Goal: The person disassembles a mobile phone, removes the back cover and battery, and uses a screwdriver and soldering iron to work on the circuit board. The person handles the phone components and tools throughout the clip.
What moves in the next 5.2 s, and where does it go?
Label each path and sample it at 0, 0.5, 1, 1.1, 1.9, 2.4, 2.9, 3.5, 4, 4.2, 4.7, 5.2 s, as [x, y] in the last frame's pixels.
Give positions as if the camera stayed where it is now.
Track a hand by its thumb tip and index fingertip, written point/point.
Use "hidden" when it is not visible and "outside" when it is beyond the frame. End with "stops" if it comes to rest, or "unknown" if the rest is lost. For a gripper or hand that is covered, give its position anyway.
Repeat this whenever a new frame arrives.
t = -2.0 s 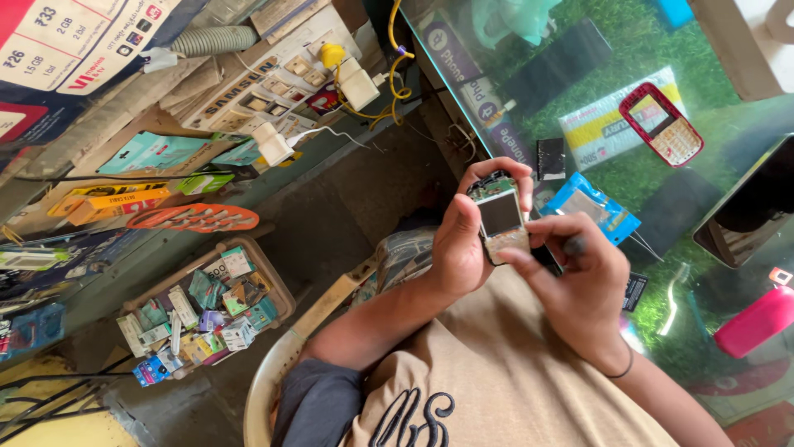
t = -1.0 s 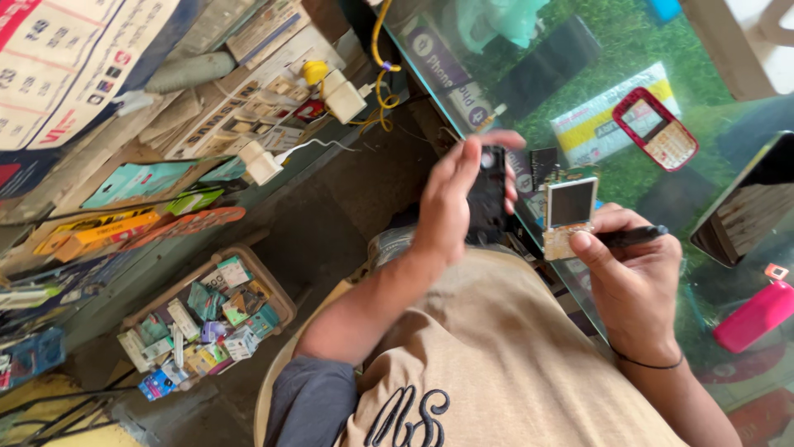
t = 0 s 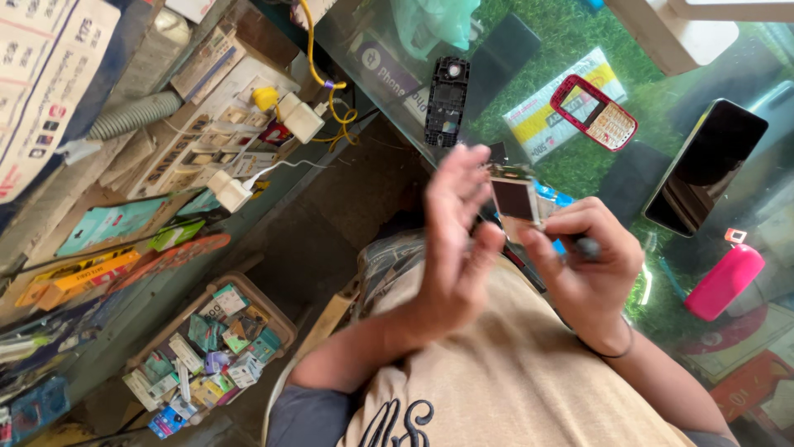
green phone circuit board with screen: [515, 205] [487, 248] [501, 304] [504, 307] [520, 318] [519, 321] [514, 314] [510, 326] [512, 321] [510, 311] [506, 297] [507, 293]
black screwdriver: [577, 246] [654, 359] [633, 317] [597, 324] [599, 316] [607, 307] [674, 304] [666, 299] [666, 296] [664, 285] [619, 180] [602, 164]
left hand: [494, 224]/[459, 154] [460, 234]/[517, 187] [453, 273]/[502, 204] [459, 276]/[503, 213] [483, 290]/[523, 264] [481, 291]/[523, 268] [474, 295]/[523, 278] [478, 340]/[520, 310] [487, 336]/[525, 303] [484, 325]/[525, 296] [474, 265]/[516, 270] [478, 257]/[518, 259]
right hand: [528, 233]/[547, 228] [600, 315]/[579, 297] [606, 301]/[617, 294] [590, 347]/[602, 321] [595, 347]/[594, 312] [599, 347]/[575, 309] [670, 331]/[679, 305] [643, 332]/[626, 285] [640, 324]/[621, 284] [634, 310]/[614, 267] [594, 196]/[582, 196] [577, 178]/[568, 187]

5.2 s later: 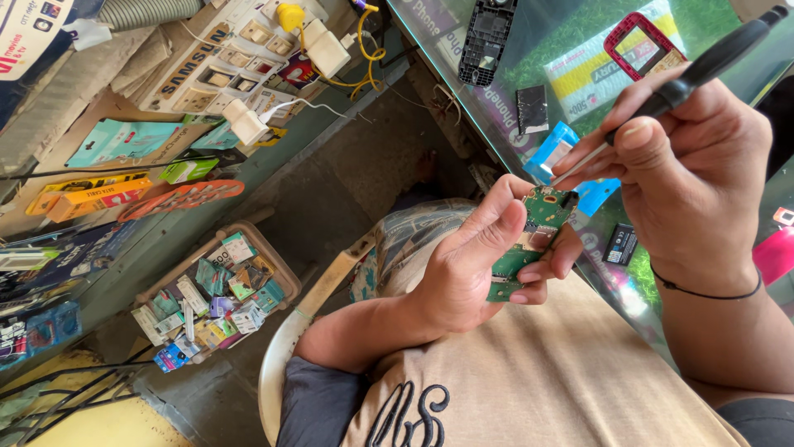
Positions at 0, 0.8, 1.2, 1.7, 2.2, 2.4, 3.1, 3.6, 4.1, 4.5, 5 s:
black screwdriver: [664, 99] [642, 94] [639, 93] [634, 93] [669, 126] [683, 234] [619, 284] [624, 285] [618, 289] [621, 288] [615, 291]
left hand: [505, 199]/[546, 208] [509, 197]/[545, 207] [510, 197]/[542, 212] [510, 198]/[539, 215] [500, 197]/[536, 211] [501, 199]/[534, 214] [504, 207]/[529, 230] [506, 207]/[534, 222] [503, 208]/[526, 228] stops
right hand: [632, 114]/[618, 128] [626, 108]/[603, 126] [617, 109]/[600, 125] [609, 110]/[595, 131] [679, 123]/[653, 132] [629, 223]/[650, 196] [576, 269]/[608, 249] [580, 273]/[612, 250] [570, 261]/[599, 248] [577, 270]/[606, 252] [573, 275]/[598, 251]

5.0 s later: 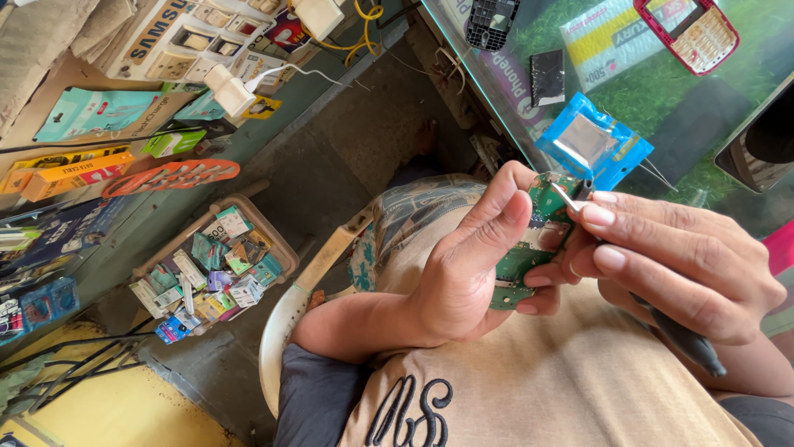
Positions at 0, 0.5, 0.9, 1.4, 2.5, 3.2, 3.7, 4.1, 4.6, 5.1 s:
green phone circuit board with screen: [537, 241] [538, 246] [534, 244] [525, 233] [465, 209] [502, 228] [520, 231] [517, 233] [518, 227] [509, 217]
black screwdriver: [633, 283] [641, 283] [633, 280] [738, 174] [690, 220] [665, 228] [677, 226] [740, 234] [782, 312] [714, 265]
left hand: [513, 195]/[534, 217] [515, 198]/[537, 220] [511, 198]/[532, 230] [500, 180]/[528, 214] [439, 161]/[488, 172] [490, 176]/[528, 195] [508, 179]/[544, 199] [502, 182]/[541, 202] [503, 177]/[543, 193] [494, 168]/[536, 181]
right hand: [588, 264]/[618, 240] [593, 274]/[631, 248] [585, 255]/[623, 241] [756, 195]/[746, 160] [672, 225]/[695, 223] [653, 242]/[691, 230] [679, 247]/[714, 244] [723, 254]/[738, 256] [763, 296]/[773, 303] [671, 256]/[668, 242]

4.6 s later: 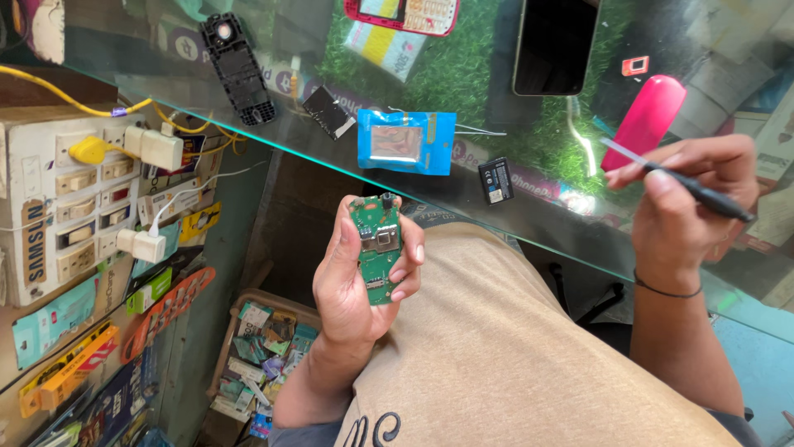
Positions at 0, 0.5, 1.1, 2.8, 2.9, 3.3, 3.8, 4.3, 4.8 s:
green phone circuit board with screen: [378, 248] [365, 245] [317, 260] [254, 273] [246, 263] [243, 267] [265, 284] [273, 284] [280, 282]
black screwdriver: [680, 181] [574, 182] [398, 107] hidden hidden [360, 42] stops
yellow and red soldering iron: hidden hidden hidden hidden hidden hidden [503, 234] [489, 283] [457, 298]
left hand: [338, 217]/[385, 207] [325, 215]/[373, 201] [273, 236]/[314, 216] [207, 256]/[238, 229] [202, 250]/[229, 226] [198, 255]/[221, 226] [213, 268]/[260, 265] [218, 285]/[282, 261] [223, 287]/[272, 251]
right hand: [661, 172]/[677, 171] [544, 188]/[539, 175] [396, 106]/[381, 85] unknown

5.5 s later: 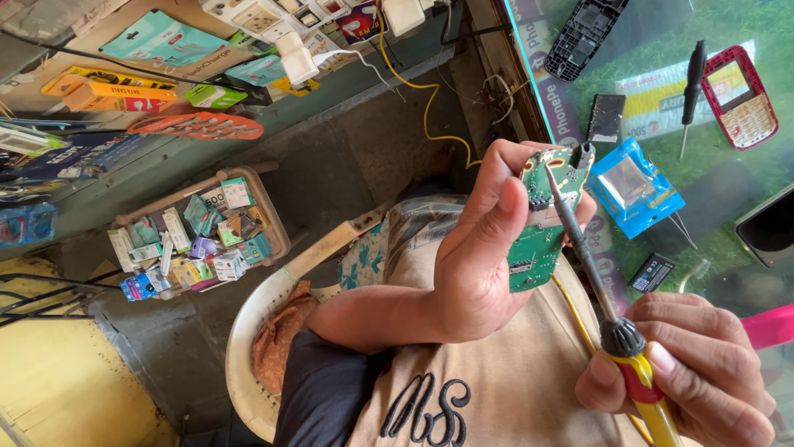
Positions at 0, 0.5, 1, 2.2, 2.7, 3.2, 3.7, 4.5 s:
yellow and red soldering iron: [622, 338] [626, 339] [628, 339] [646, 343] [645, 346] [648, 348] [669, 350] [672, 346]
left hand: [503, 182]/[548, 186] [504, 185]/[548, 185] [508, 190]/[555, 189] [512, 190]/[560, 192] [511, 190]/[562, 193] [510, 190]/[558, 193] [511, 199]/[557, 192] [510, 197]/[553, 196]
right hand: [592, 355]/[665, 353] [595, 356]/[667, 350] [594, 364]/[668, 350] [644, 373]/[672, 346] [668, 360]/[665, 335] [684, 365]/[668, 338] [674, 385]/[693, 344] [668, 392]/[698, 352]

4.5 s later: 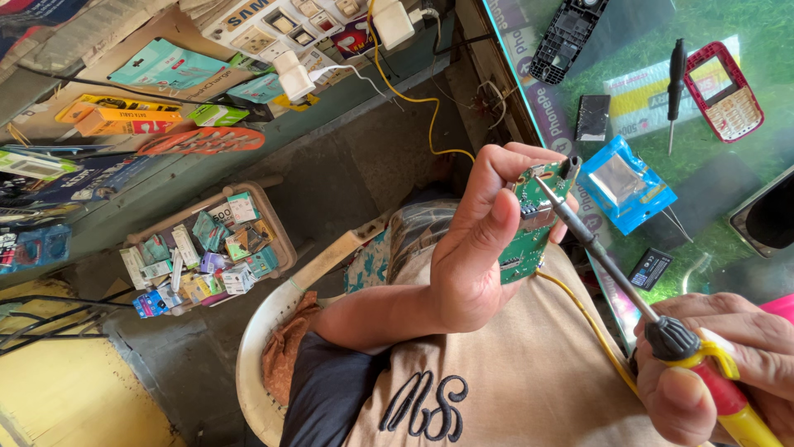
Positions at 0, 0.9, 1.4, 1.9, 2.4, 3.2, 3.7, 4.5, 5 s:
yellow and red soldering iron: [670, 339] [666, 339] [666, 341] [665, 341] [671, 342] [668, 337] [673, 341] [675, 343] [772, 378]
left hand: [497, 198]/[540, 196] [497, 199]/[538, 190] [492, 194]/[534, 196] [500, 198]/[539, 199] [499, 196]/[538, 197] [504, 195]/[539, 194] [505, 198]/[542, 197] [507, 196]/[541, 202] [497, 178]/[532, 208]
right hand: [668, 384]/[696, 343] [717, 357]/[684, 328] [683, 369]/[691, 335] [719, 355]/[678, 332] [700, 377]/[696, 349] [713, 356]/[669, 333] [693, 371]/[693, 341] [713, 361]/[689, 332] [790, 416]/[752, 348]

